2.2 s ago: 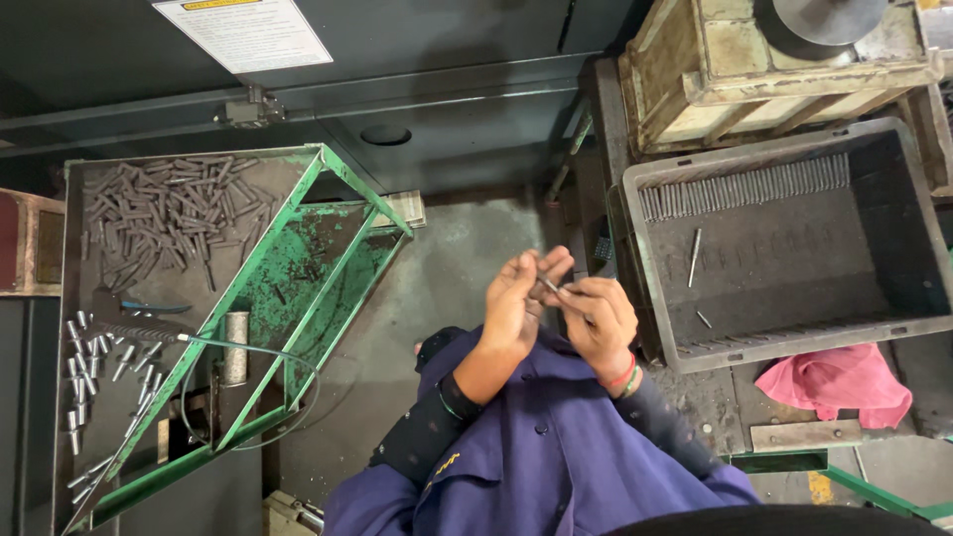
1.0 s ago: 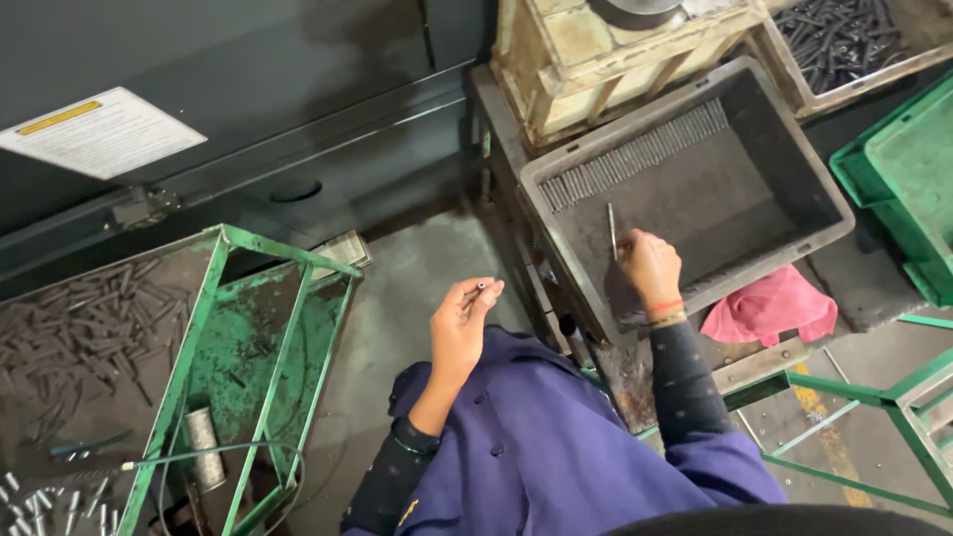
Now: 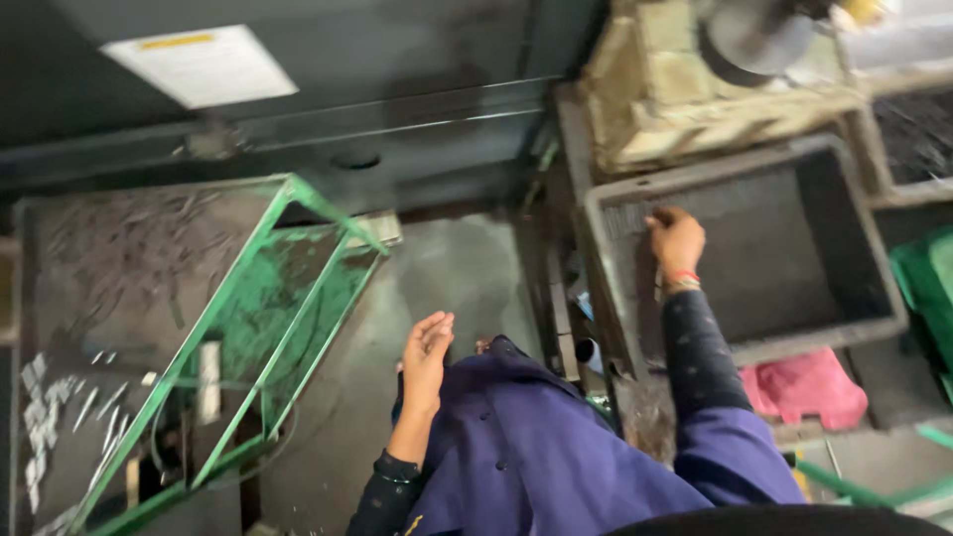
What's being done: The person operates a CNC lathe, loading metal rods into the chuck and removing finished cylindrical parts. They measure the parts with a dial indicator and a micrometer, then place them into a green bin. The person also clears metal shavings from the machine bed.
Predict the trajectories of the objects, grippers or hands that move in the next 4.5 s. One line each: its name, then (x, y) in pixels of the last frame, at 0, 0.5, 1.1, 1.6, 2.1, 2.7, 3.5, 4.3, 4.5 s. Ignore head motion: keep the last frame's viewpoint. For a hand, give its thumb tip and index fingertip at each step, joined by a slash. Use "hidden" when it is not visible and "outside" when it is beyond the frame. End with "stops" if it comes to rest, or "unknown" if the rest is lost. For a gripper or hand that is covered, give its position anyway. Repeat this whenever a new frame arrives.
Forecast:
left hand: (448, 332)/(443, 316) (373, 390)/(370, 380) outside outside outside outside outside outside outside
right hand: (645, 213)/(655, 205) (576, 194)/(579, 200) (212, 440)/(208, 431) outside outside outside outside outside outside

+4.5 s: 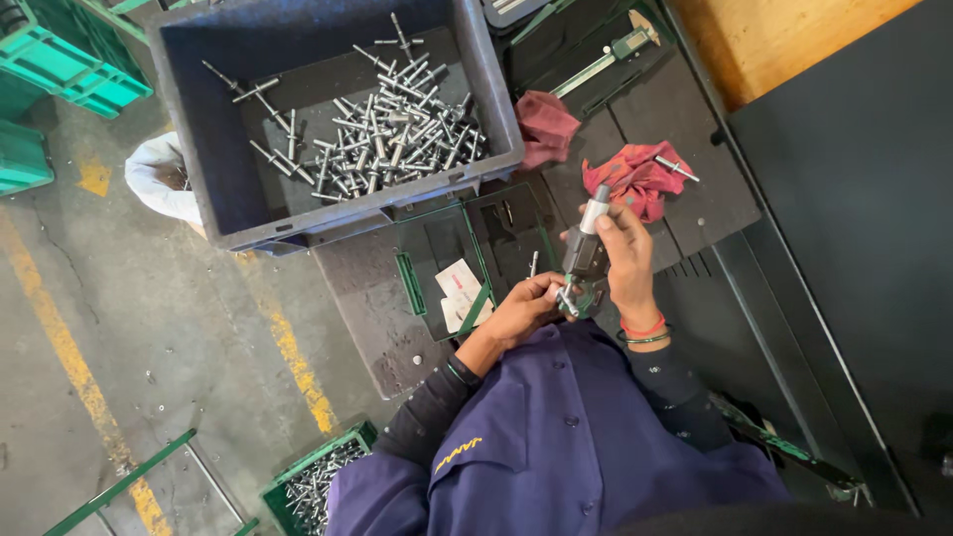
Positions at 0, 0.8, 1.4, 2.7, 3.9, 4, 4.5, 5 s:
green digital micrometer: (585, 253) (585, 256) (589, 254) (590, 258) (598, 268) stops
right hand: (604, 219)/(586, 212) (604, 225)/(590, 215) (609, 223)/(589, 213) (610, 225)/(590, 220) (615, 240)/(597, 230) stops

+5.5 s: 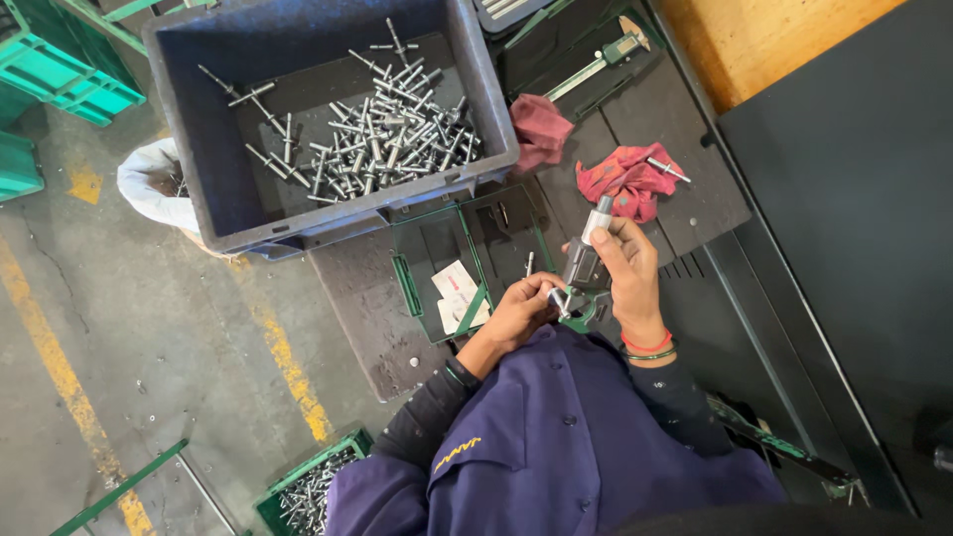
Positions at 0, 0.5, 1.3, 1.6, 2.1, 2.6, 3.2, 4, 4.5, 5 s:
shiny flanged steel shaft: (529, 268) (529, 268) (529, 268) (529, 273) (539, 249) (539, 280) (559, 298) (564, 301) stops
green digital micrometer: (588, 264) (581, 260) (613, 269) (608, 265) (601, 259) (606, 257) (585, 255) stops
left hand: (550, 284)/(564, 290) (546, 288)/(561, 293) (500, 240)/(498, 238) (529, 291)/(514, 282) (540, 271)/(528, 257) (537, 292)/(541, 283) (550, 302)/(560, 287) stops
right hand: (599, 232)/(589, 230) (598, 227)/(578, 227) (635, 234)/(613, 233) (628, 230)/(607, 231) (619, 225)/(599, 228) (626, 222)/(606, 224) (596, 221)/(583, 219) (602, 226)/(584, 217) (605, 225)/(586, 221) (608, 230)/(588, 224)

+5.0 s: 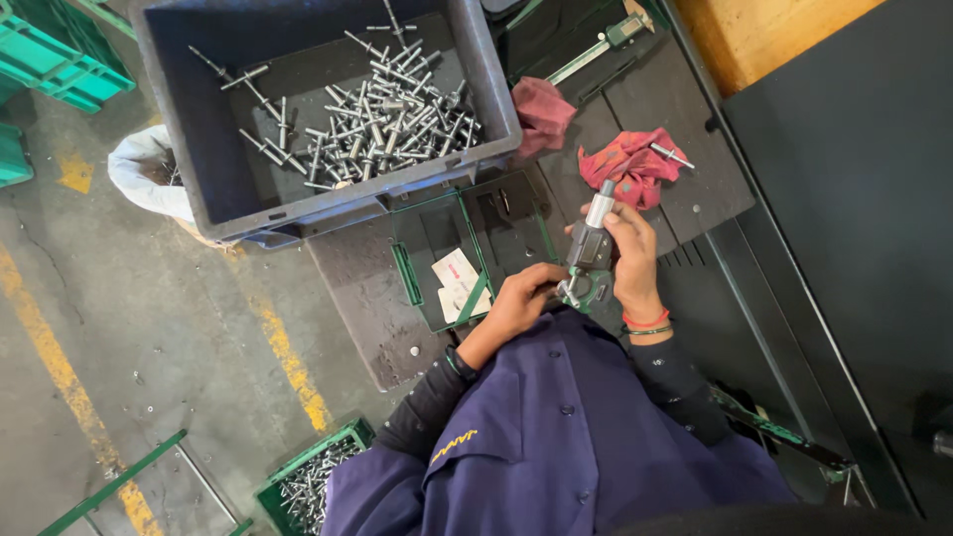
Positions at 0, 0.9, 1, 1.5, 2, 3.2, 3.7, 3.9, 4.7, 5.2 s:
shiny flanged steel shaft: (567, 292) (564, 294) (565, 294) (566, 294) (567, 295) (568, 295) (567, 293) (566, 293) (566, 295) (490, 240)
left hand: (553, 290)/(565, 277) (553, 290)/(563, 277) (553, 291)/(564, 279) (553, 293)/(564, 279) (552, 293)/(565, 278) (553, 291)/(565, 277) (552, 290)/(566, 276) (551, 291)/(565, 277) (550, 291)/(563, 278) (475, 252)/(477, 232)

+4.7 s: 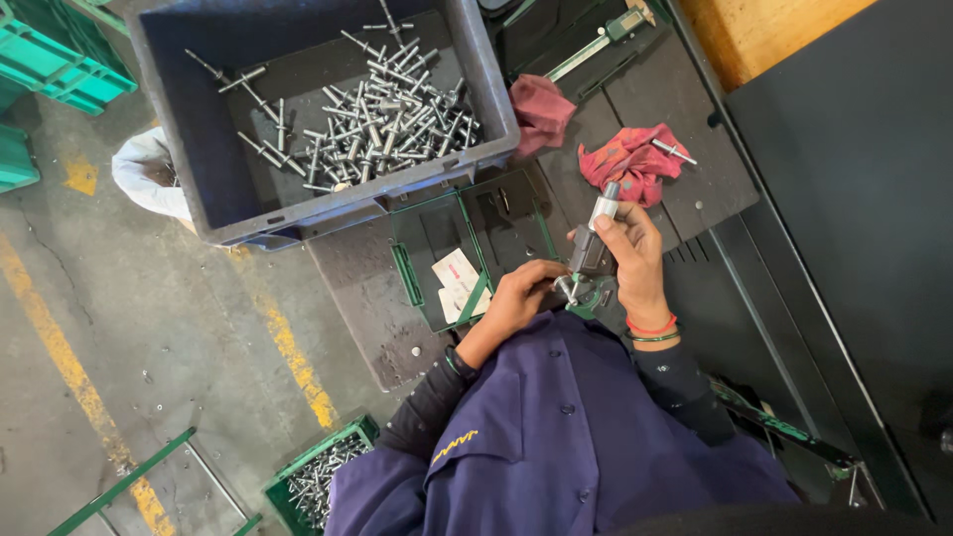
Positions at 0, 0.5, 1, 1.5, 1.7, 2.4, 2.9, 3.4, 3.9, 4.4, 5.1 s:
shiny flanged steel shaft: (566, 290) (489, 236) hidden hidden hidden hidden hidden hidden hidden hidden hidden
green digital micrometer: (593, 250) (600, 227) (513, 229) hidden hidden hidden hidden hidden hidden hidden hidden
left hand: (550, 287)/(563, 273) (474, 248)/(477, 228) (346, 156)/(329, 166) (658, 340)/(679, 320) (722, 515)/(749, 514) outside outside outside outside outside outside
right hand: (604, 219)/(597, 216) (611, 194)/(596, 190) (508, 224)/(509, 208) (589, 371)/(597, 351) (623, 522)/(634, 513) outside outside outside outside outside outside

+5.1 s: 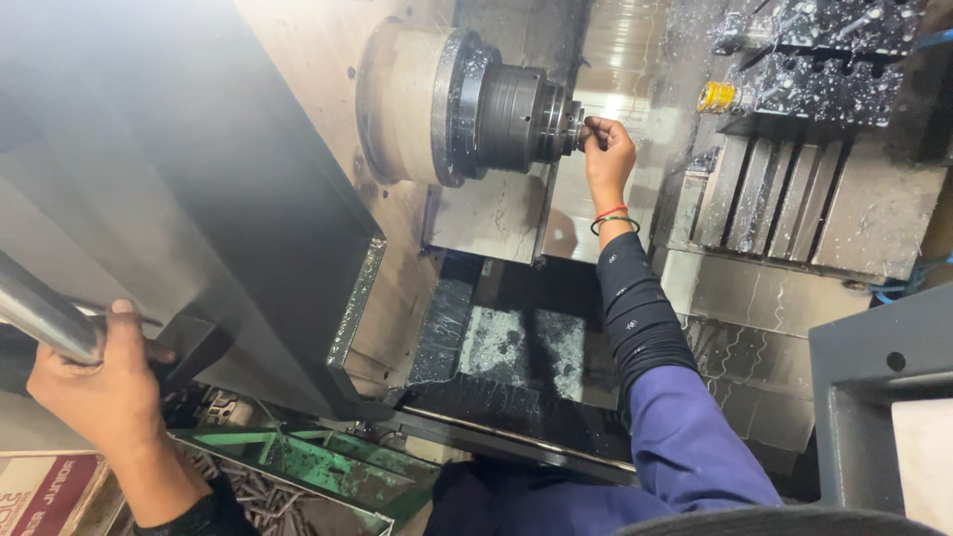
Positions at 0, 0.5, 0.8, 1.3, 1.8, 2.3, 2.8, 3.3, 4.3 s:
grey sliding lathe door with window: (134, 223) (131, 229) (129, 233) (133, 237) (133, 241) (135, 236) (128, 241) (137, 239) (319, 263)
dark raw metal rod: (599, 137) (598, 142) (597, 142) (599, 143) (607, 139) (615, 136) (583, 134) (575, 132) (585, 146)
short machined steel pin: (585, 127) (588, 131) (582, 133) (582, 133) (587, 132) (609, 147) (592, 155) hidden hidden
left hand: (123, 309)/(115, 325) (116, 310)/(108, 323) (113, 313)/(107, 324) (112, 315)/(107, 333) (112, 314)/(108, 327) (111, 306)/(116, 329) (112, 310)/(116, 326) (111, 324)/(93, 323) (273, 281)/(249, 288)
right hand: (585, 125)/(589, 119) (583, 133)/(590, 122) (584, 132)/(586, 125) (584, 131)/(584, 127) (592, 137)/(591, 131) (607, 145)/(623, 124) (584, 137)/(591, 127) (571, 166)/(580, 132) outside

